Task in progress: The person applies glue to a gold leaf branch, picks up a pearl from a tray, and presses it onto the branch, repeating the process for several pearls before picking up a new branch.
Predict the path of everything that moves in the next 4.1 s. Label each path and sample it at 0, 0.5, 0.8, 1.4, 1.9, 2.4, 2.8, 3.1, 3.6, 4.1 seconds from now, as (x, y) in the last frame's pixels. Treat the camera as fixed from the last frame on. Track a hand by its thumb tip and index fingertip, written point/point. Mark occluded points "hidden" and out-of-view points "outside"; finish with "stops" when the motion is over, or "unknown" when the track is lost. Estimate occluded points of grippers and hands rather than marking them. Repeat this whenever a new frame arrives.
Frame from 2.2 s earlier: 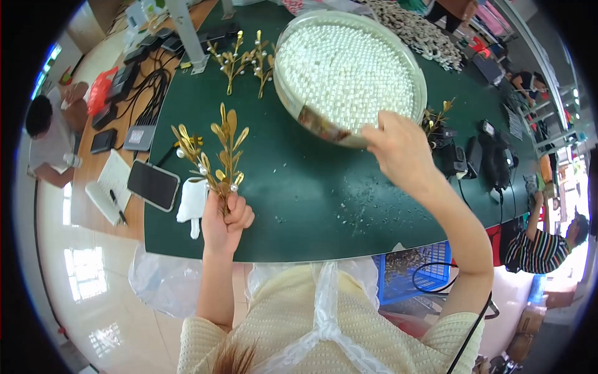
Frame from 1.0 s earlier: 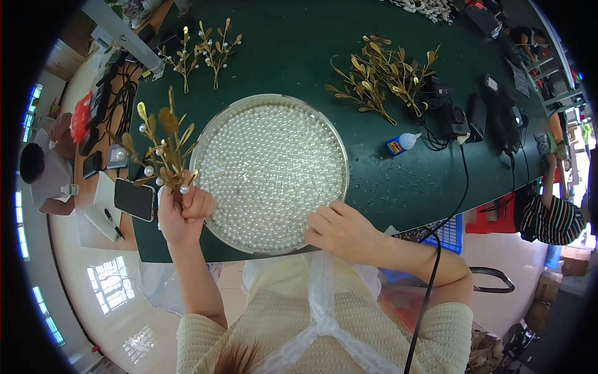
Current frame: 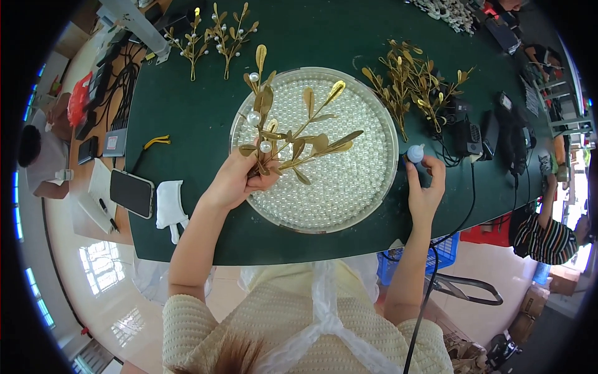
gold leaf branch with pearls: (285, 136) (293, 134) (301, 135) (304, 136) (306, 137) stops
blue glue bottle: (415, 155) (438, 163) (425, 184) (398, 170) (405, 201) (393, 205) (384, 208) (383, 212) (380, 210) (378, 215)
left hand: (256, 138)/(271, 164) (263, 150)/(274, 172) (268, 155)/(272, 184) (270, 157)/(281, 179) (272, 153)/(285, 181) (277, 158)/(285, 179) (275, 158)/(286, 177) (277, 155)/(288, 177) (277, 150)/(289, 181) (278, 150)/(289, 180)
right hand: (413, 167)/(422, 160) (437, 172)/(439, 163) (442, 185)/(431, 169) (418, 158)/(404, 154) (424, 204)/(438, 192) (408, 206)/(431, 201) (387, 210)/(426, 207) (380, 214)/(422, 213) (377, 209)/(418, 210) (379, 222)/(414, 216)

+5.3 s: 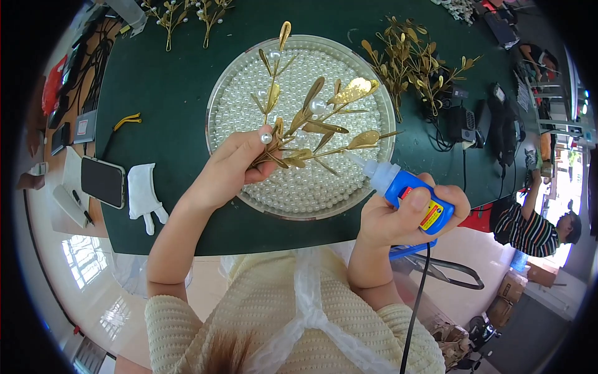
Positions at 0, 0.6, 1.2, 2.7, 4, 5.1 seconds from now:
blue glue bottle: (410, 194) (454, 155) (440, 144) (435, 141) stops
left hand: (263, 127)/(277, 163) (256, 128)/(272, 160) (253, 127)/(265, 162) (249, 129)/(267, 156) (261, 126)/(272, 164) (260, 122)/(275, 159)
right hand: (418, 186)/(439, 189) (464, 174)/(453, 156) (433, 146)/(440, 143) (369, 168)/(371, 164) (360, 156)/(353, 146) (347, 153)/(347, 143)

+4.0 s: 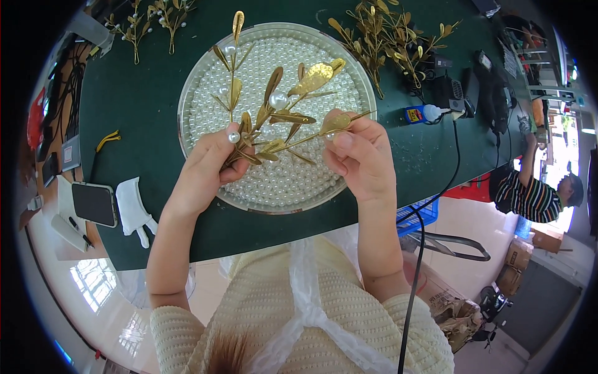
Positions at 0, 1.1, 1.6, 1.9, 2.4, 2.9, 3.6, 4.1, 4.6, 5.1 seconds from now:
white pearl: (330, 137) hidden hidden (319, 133) hidden hidden (338, 128) (322, 129) stops
right hand: (338, 139)/(330, 130) (327, 137)/(326, 127) (330, 137)/(334, 128) (320, 141)/(328, 131) (327, 133)/(327, 126) (346, 128)/(340, 112) (346, 133)/(338, 116) (329, 139)/(327, 118) (324, 140)/(325, 120) (322, 142)/(323, 122)

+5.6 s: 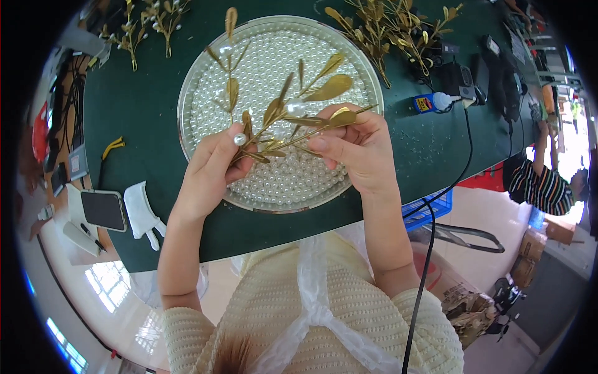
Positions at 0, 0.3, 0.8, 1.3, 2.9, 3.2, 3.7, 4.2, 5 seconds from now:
gold leaf branch with pearls: (276, 112) (255, 114) (243, 121) (244, 120) (266, 117) (269, 120) (276, 126) (278, 123) (242, 92)
white pearl: (316, 135) (311, 140) (301, 149) (299, 149) (264, 146) (270, 151) (281, 161) (282, 157) hidden
left hand: (233, 128)/(251, 157) (222, 128)/(244, 156) (215, 136)/(236, 147) (221, 133)/(238, 150) (225, 131)/(247, 155) (229, 133)/(243, 160) (230, 138)/(241, 165) (230, 136)/(240, 163) (207, 123)/(237, 143)
right hand: (317, 142)/(318, 120) (312, 153)/(315, 135) (308, 161)/(312, 145) (312, 158)/(318, 143) (364, 122)/(339, 149) (360, 130)/(336, 152) (358, 141)/(336, 144) (356, 140)/(341, 141) (462, 123)/(480, 119)

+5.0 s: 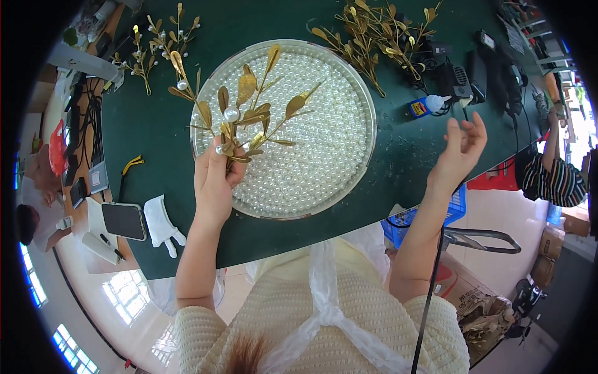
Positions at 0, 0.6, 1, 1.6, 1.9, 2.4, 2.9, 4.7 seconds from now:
gold leaf branch with pearls: (243, 114) (248, 116) (257, 118) (265, 123) (266, 123) (272, 130) stops
blue glue bottle: (425, 106) (434, 108) (430, 130) (405, 144) (425, 150) (412, 168) (404, 176) (404, 179)
left hand: (215, 142)/(242, 158) (217, 141)/(244, 161) (222, 141)/(246, 166) (230, 144)/(246, 174) (231, 143)/(250, 169) (232, 144)/(253, 166) (235, 147)/(255, 167) (237, 146)/(255, 169)
right hand: (454, 121)/(473, 115) (430, 106)/(433, 102) (424, 141)/(439, 121) (425, 127)/(406, 144) (448, 141)/(432, 144) (421, 160)/(408, 163) (408, 165)/(405, 166) (390, 169)/(400, 170)

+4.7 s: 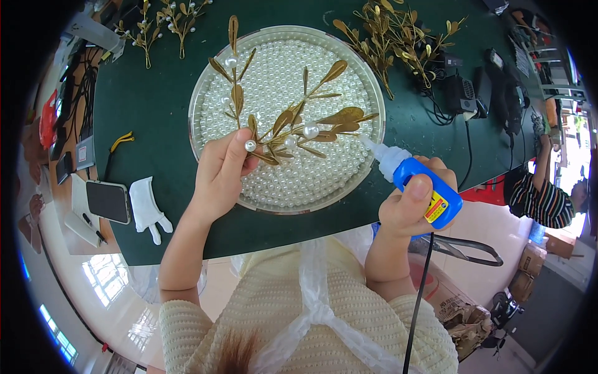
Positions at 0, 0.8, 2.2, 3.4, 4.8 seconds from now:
gold leaf branch with pearls: (284, 122) (275, 118) (276, 113) (100, 78) (212, 73)
blue glue bottle: (420, 186) (437, 119) (428, 117) stops
white pearl: hidden hidden hidden (348, 124) (335, 91)
left hand: (242, 131)/(257, 157) (234, 129)/(247, 159) (233, 129)/(251, 155) (103, 117)/(127, 127) (186, 113)/(213, 132)
right hand: (408, 175)/(412, 177) (436, 136)/(433, 129) (349, 145)/(350, 139) (348, 130)/(353, 122) (339, 93)/(336, 82)

